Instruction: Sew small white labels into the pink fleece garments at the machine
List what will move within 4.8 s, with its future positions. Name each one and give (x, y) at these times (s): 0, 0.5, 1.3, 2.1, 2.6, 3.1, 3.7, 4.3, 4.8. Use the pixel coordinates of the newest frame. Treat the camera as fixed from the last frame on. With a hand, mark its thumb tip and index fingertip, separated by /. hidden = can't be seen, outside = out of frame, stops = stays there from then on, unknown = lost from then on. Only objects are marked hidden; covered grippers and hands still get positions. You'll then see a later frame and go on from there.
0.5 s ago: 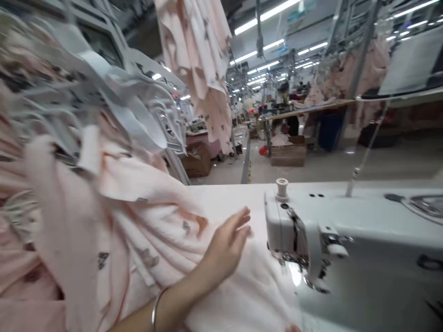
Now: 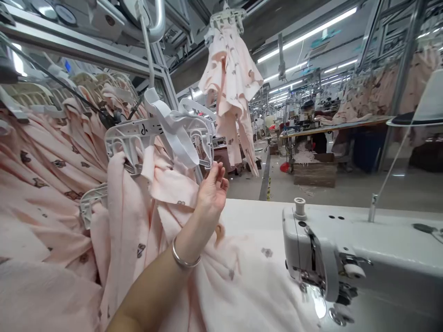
pink fleece garment: (190, 267) (190, 267) (190, 267) (207, 252) (206, 254) (204, 255) (204, 254) stops
small white label: hidden outside (291, 330) (312, 310) (311, 309) (309, 308) (313, 308) (311, 305) (306, 295)
left hand: (218, 165)/(218, 166) outside (287, 315)/(279, 320) (299, 302)/(299, 308) (305, 303)/(300, 305) (292, 300)/(297, 298) outside/(314, 322) outside/(314, 320) (289, 330)/(304, 310)
right hand: (256, 315)/(257, 282) outside outside outside/(319, 322) outside/(320, 319) outside/(317, 321) outside/(319, 322) outside/(316, 313) (330, 322)/(314, 304)

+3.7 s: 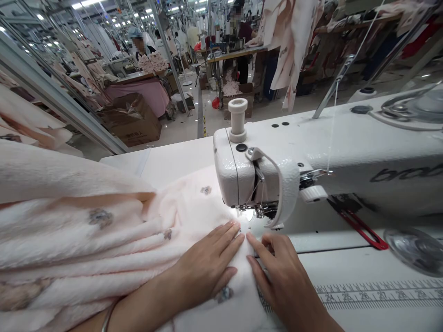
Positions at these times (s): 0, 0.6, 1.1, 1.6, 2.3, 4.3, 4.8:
pink fleece garment: (125, 238) (122, 236) (119, 236) (115, 237) (123, 236) hidden hidden
small white label: (244, 227) (243, 225) (238, 219) (238, 217) (237, 215) hidden hidden
left hand: (235, 268)/(245, 238) (235, 267)/(245, 236) (228, 255)/(238, 231) (227, 254)/(237, 230) (227, 248)/(237, 229) unknown
right hand: (254, 257)/(249, 235) (259, 252)/(246, 230) (256, 232)/(244, 223) (267, 232)/(246, 217) (262, 241)/(243, 223) unknown

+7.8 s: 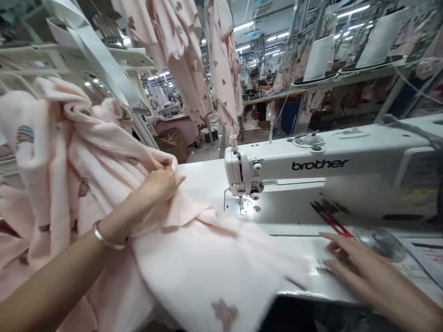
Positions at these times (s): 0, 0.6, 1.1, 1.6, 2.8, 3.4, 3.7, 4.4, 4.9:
pink fleece garment: (159, 231) (149, 208) (152, 206) (151, 202) stops
small white label: hidden hidden hidden hidden hidden hidden (227, 234) (221, 230) (226, 218)
left hand: (185, 180)/(180, 181) (205, 179)/(206, 181) (228, 199)/(227, 200) (227, 184)/(231, 189) (154, 130)/(151, 126) (137, 45)/(143, 52) (221, 229)/(225, 238) (222, 225)/(216, 230) (226, 212)/(221, 218)
right hand: (323, 258)/(315, 243) (218, 278)/(213, 285) (234, 248)/(225, 234) (220, 261)/(218, 249) unknown

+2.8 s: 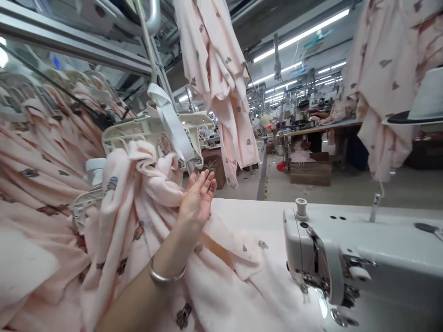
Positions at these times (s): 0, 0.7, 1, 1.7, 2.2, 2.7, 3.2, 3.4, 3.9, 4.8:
pink fleece garment: (190, 263) (190, 263) (190, 263) (190, 263) (190, 263) (215, 253) (219, 251) (218, 252) (217, 250) (215, 247)
small white label: hidden hidden outside outside outside (316, 310) (315, 314) (315, 316) (316, 314) (309, 297)
left hand: (205, 174)/(203, 169) (207, 106)/(210, 110) outside outside (292, 320)/(281, 324) (310, 302)/(305, 309) (307, 308)/(299, 311) (307, 309)/(300, 312) outside/(313, 322) (290, 324)/(306, 308)

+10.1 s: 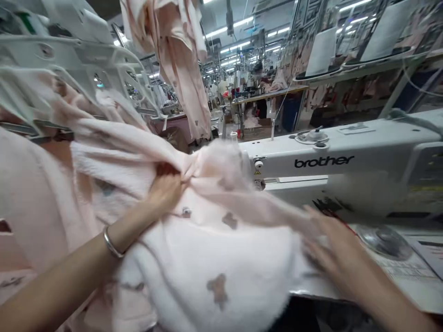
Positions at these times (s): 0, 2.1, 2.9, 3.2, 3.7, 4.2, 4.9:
pink fleece garment: (187, 217) (151, 196) (151, 196) (151, 196) (165, 203) (172, 203) (170, 206)
small white label: hidden (233, 228) (227, 230) (230, 229) (244, 211) stops
left hand: (194, 184)/(187, 186) (228, 233)/(225, 244) (226, 228)/(227, 219) (230, 225)/(226, 231) (243, 207)/(239, 211) (242, 211)/(238, 216) (238, 213)/(239, 211)
right hand: (299, 240)/(294, 217) (242, 239)/(237, 224) (231, 226)/(234, 239) (234, 224)/(237, 237) (251, 231)/(248, 232) (250, 228)/(248, 214) (250, 227)/(247, 216)

